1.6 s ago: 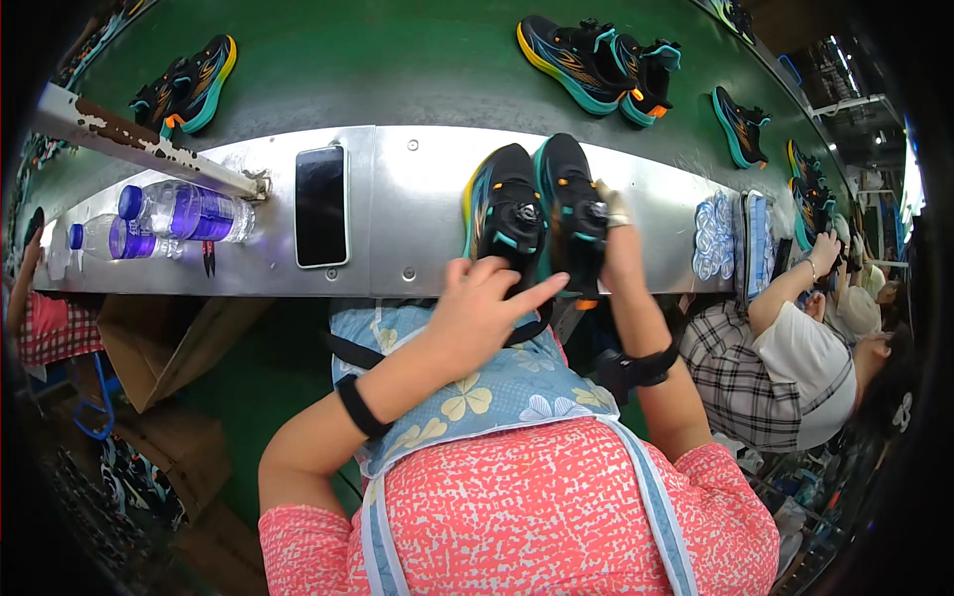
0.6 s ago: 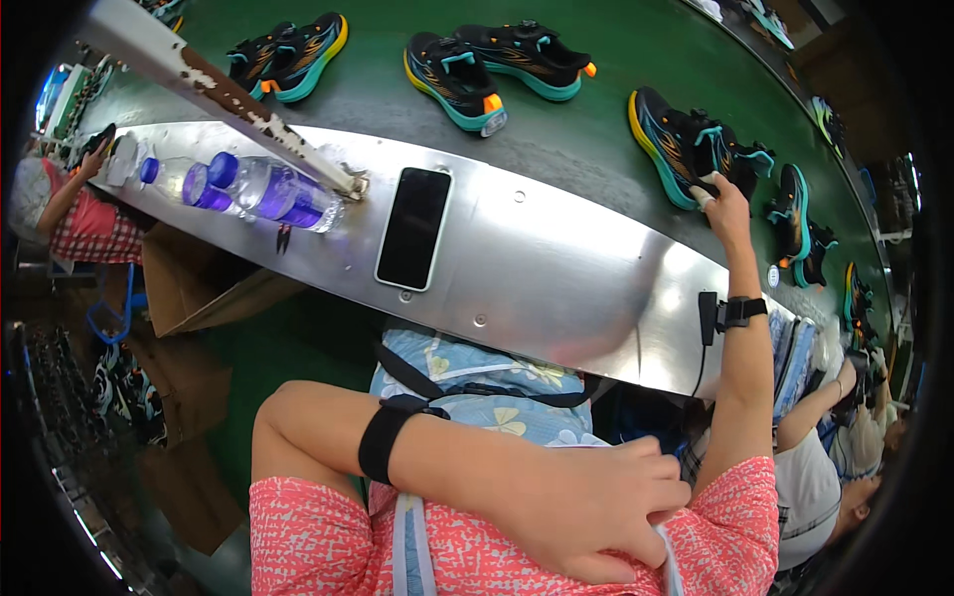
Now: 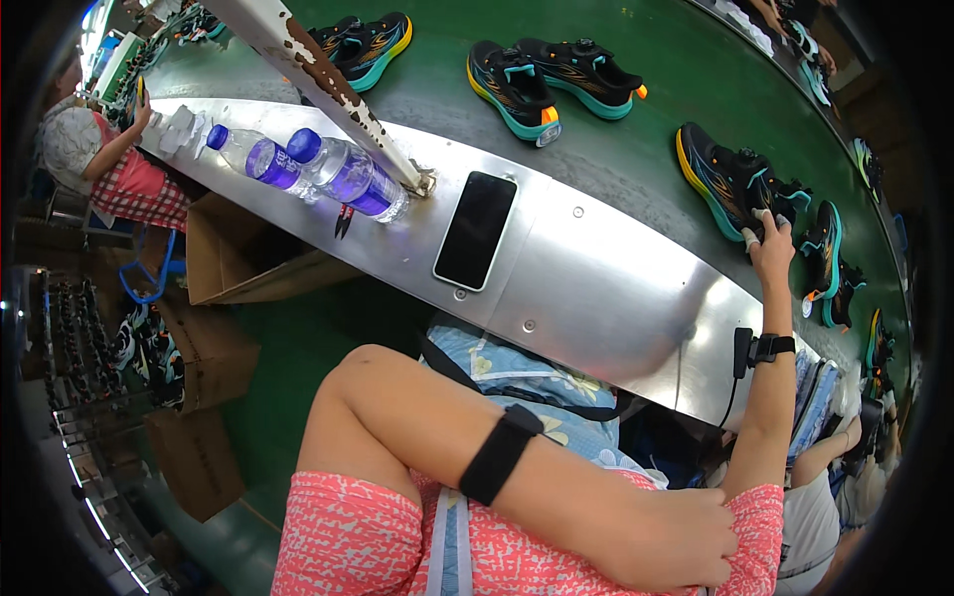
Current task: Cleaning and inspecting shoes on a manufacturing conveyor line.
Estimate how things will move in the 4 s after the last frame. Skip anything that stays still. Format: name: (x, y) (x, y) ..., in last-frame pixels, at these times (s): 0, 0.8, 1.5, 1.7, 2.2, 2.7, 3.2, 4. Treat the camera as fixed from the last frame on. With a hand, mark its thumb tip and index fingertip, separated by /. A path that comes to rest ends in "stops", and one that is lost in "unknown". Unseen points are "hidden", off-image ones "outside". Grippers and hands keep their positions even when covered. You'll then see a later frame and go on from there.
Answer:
black and teal sneaker, left foot: (717, 180) (665, 246) (583, 269) stops
black and teal sneaker, right foot: (778, 201) (728, 290) (621, 342) (621, 334) (614, 347) (631, 343) (625, 353) (619, 335)
left hand: outside/(689, 583) (681, 488)/(704, 456) (576, 379)/(592, 348) (579, 358)/(593, 330) (570, 352)/(575, 320) (603, 330)/(605, 315) (602, 346)/(592, 363) (591, 366)/(593, 378)
right hand: (749, 230)/(758, 210) (698, 309)/(701, 283) (655, 357)/(660, 304) (615, 350)/(616, 284) (629, 372)/(622, 297) (625, 363)/(631, 303) (632, 382)/(623, 326) (616, 365)/(624, 334)

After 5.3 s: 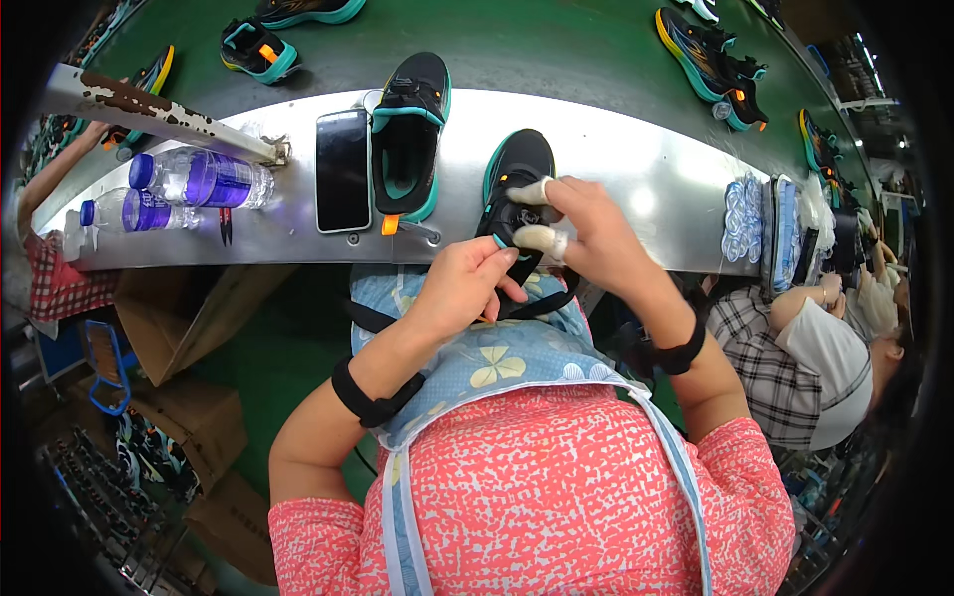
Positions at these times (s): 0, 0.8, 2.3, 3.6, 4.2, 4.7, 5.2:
black and teal sneaker, left foot: (410, 137) (410, 137) (476, 205) (462, 224) (455, 213) (450, 192) (448, 190)
black and teal sneaker, right foot: (516, 206) (513, 203) (640, 164) stops
left hand: (511, 252)/(522, 265) (517, 255)/(529, 268) (434, 196)/(433, 192) (487, 250)/(496, 270) (485, 247)/(498, 261) stops
right hand: (525, 233)/(533, 200) (523, 239)/(525, 201) (513, 240)/(480, 197) (498, 244)/(481, 198) (506, 241)/(491, 200) (492, 223)/(487, 175) (499, 217)/(488, 180)

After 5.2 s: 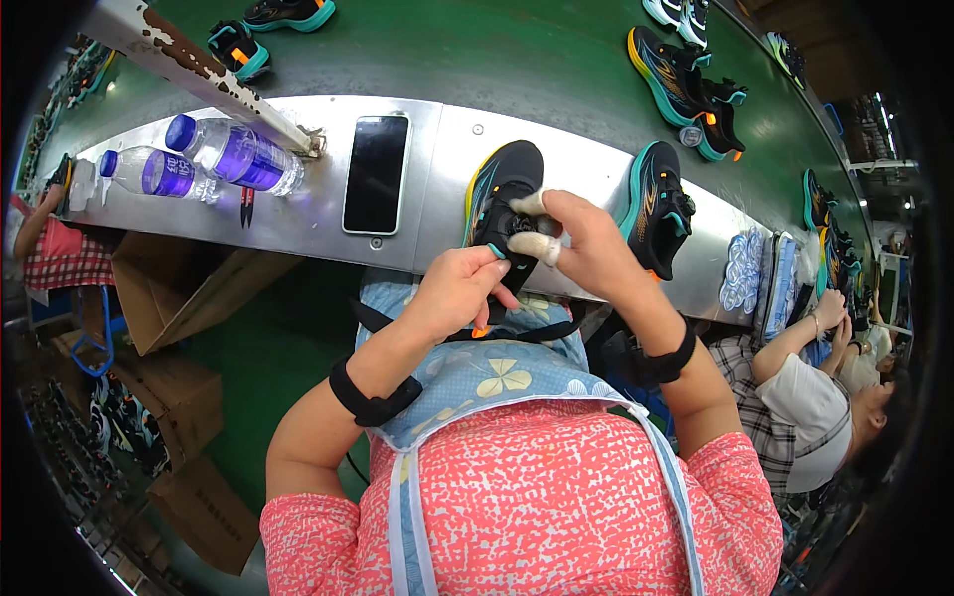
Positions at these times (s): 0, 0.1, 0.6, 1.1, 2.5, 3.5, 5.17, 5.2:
black and teal sneaker, left foot: (502, 216) (500, 216) (501, 215) (501, 213) (512, 219) (525, 228) (510, 211) (507, 211)
black and teal sneaker, right foot: (656, 209) (656, 209) (656, 209) (656, 209) (656, 209) (656, 209) (563, 220) (564, 218)
left hand: (505, 264)/(514, 279) (505, 263)/(514, 280) (506, 266)/(515, 280) (510, 271)/(521, 286) (520, 282)/(491, 194) (513, 281)/(491, 192) (551, 331)/(558, 280) (549, 330)/(551, 284)
right hand: (525, 244)/(520, 207) (528, 260)/(522, 223) (518, 246)/(519, 207) (508, 252)/(504, 216) (521, 260)/(513, 225) (527, 271)/(526, 239) (593, 235)/(587, 210) (573, 243)/(571, 211)

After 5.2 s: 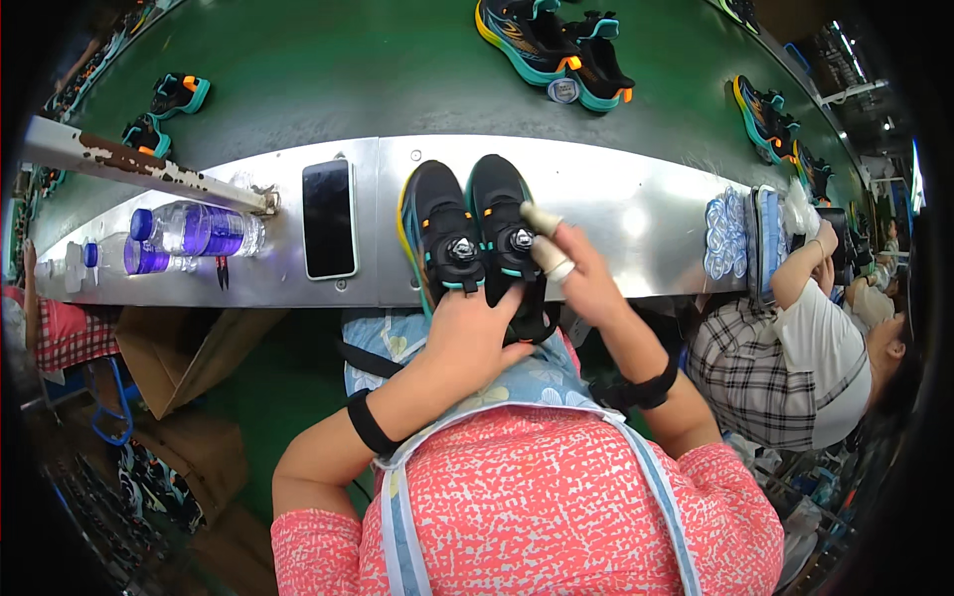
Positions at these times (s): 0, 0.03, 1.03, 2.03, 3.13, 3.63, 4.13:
black and teal sneaker, left foot: (441, 235) (442, 235) (298, 76) stops
black and teal sneaker, right foot: (504, 231) (504, 229) (355, 63) stops
black and teal sneaker, left foot: (525, 39) (525, 39) (489, 61) (429, 194) stops
black and teal sneaker, right foot: (598, 63) (598, 63) (541, 107) (469, 266) (486, 270) (483, 266) (484, 262)
left hand: (524, 339)/(523, 287) (523, 339)/(518, 292) (435, 210)/(428, 184) (456, 309)/(466, 311) (490, 308)/(499, 317) stops
right hand: (555, 235)/(547, 210) (535, 247)/(529, 215) (526, 105)/(531, 94) (535, 285)/(473, 255) (510, 295)/(508, 257) (504, 294)/(498, 251) (510, 293)/(510, 253)

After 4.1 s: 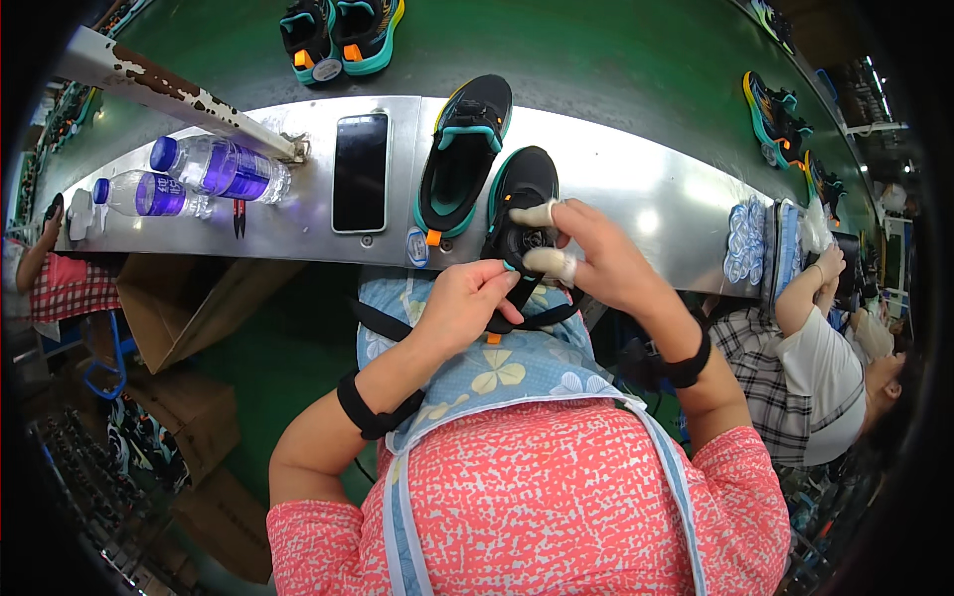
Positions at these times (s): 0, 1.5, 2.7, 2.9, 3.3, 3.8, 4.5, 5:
black and teal sneaker, left foot: (462, 155) (462, 155) (502, 223) (497, 231) (493, 227) (485, 218) stops
black and teal sneaker, right foot: (519, 223) (519, 223) (637, 185) stops
left hand: (514, 276)/(520, 290) (519, 280)/(527, 291) (454, 230)/(458, 210) (452, 221)/(454, 209) (496, 261)/(496, 278) (497, 271)/(504, 286) stops
right hand: (534, 265)/(537, 225) (532, 276)/(528, 235) (507, 254)/(481, 198) (521, 263)/(493, 227) (537, 245)/(489, 204) (505, 268)/(493, 226) (499, 266)/(491, 220) (503, 250)/(493, 204)

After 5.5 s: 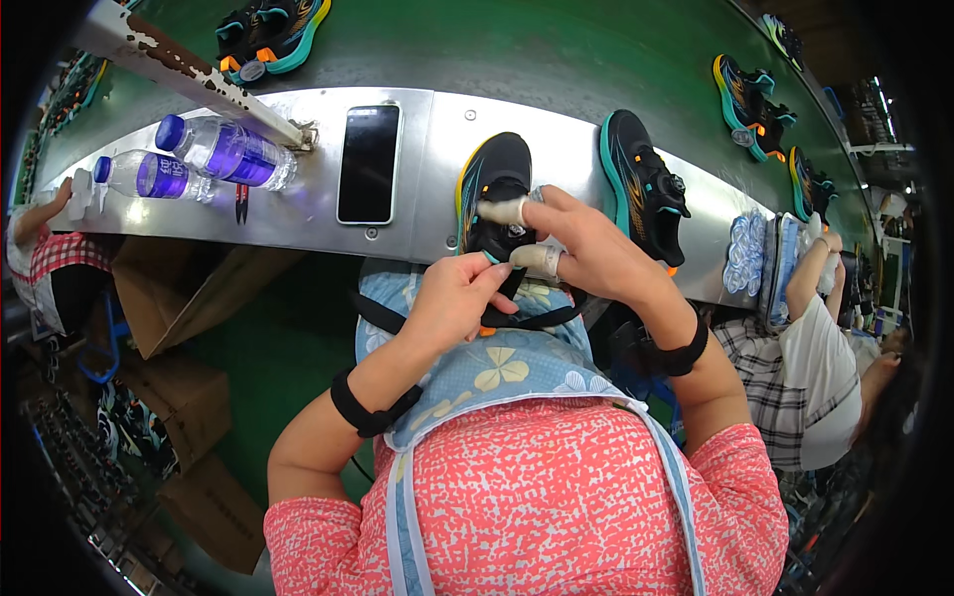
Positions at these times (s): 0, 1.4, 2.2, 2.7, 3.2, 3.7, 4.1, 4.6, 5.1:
black and teal sneaker, left foot: (493, 212) (508, 217) (526, 195) (472, 12) (382, 3) stops
black and teal sneaker, right foot: (644, 188) (644, 188) (606, 198) (538, 29) (440, 4) stops
black and teal sneaker, left foot: (739, 95) (739, 95) (739, 95) (739, 95) (739, 95) (710, 67) (517, 128) (484, 151) (484, 151)
black and teal sneaker, right foot: (771, 128) (771, 128) (771, 128) (771, 128) (771, 128) (747, 92) (594, 169) (555, 222) (572, 223)
left hand: (506, 265)/(513, 281) (515, 272)/(480, 196) (524, 285)/(571, 249) (512, 72)/(514, 58) (533, 237)/(551, 195) unknown
right hand: (519, 253)/(510, 213) (522, 253)/(517, 225) (648, 186)/(632, 176) (614, 236)/(600, 227) (738, 134)/(751, 113) (709, 110)/(720, 98) (539, 255)/(551, 214) (601, 252)/(573, 191) (588, 250)/(553, 218)

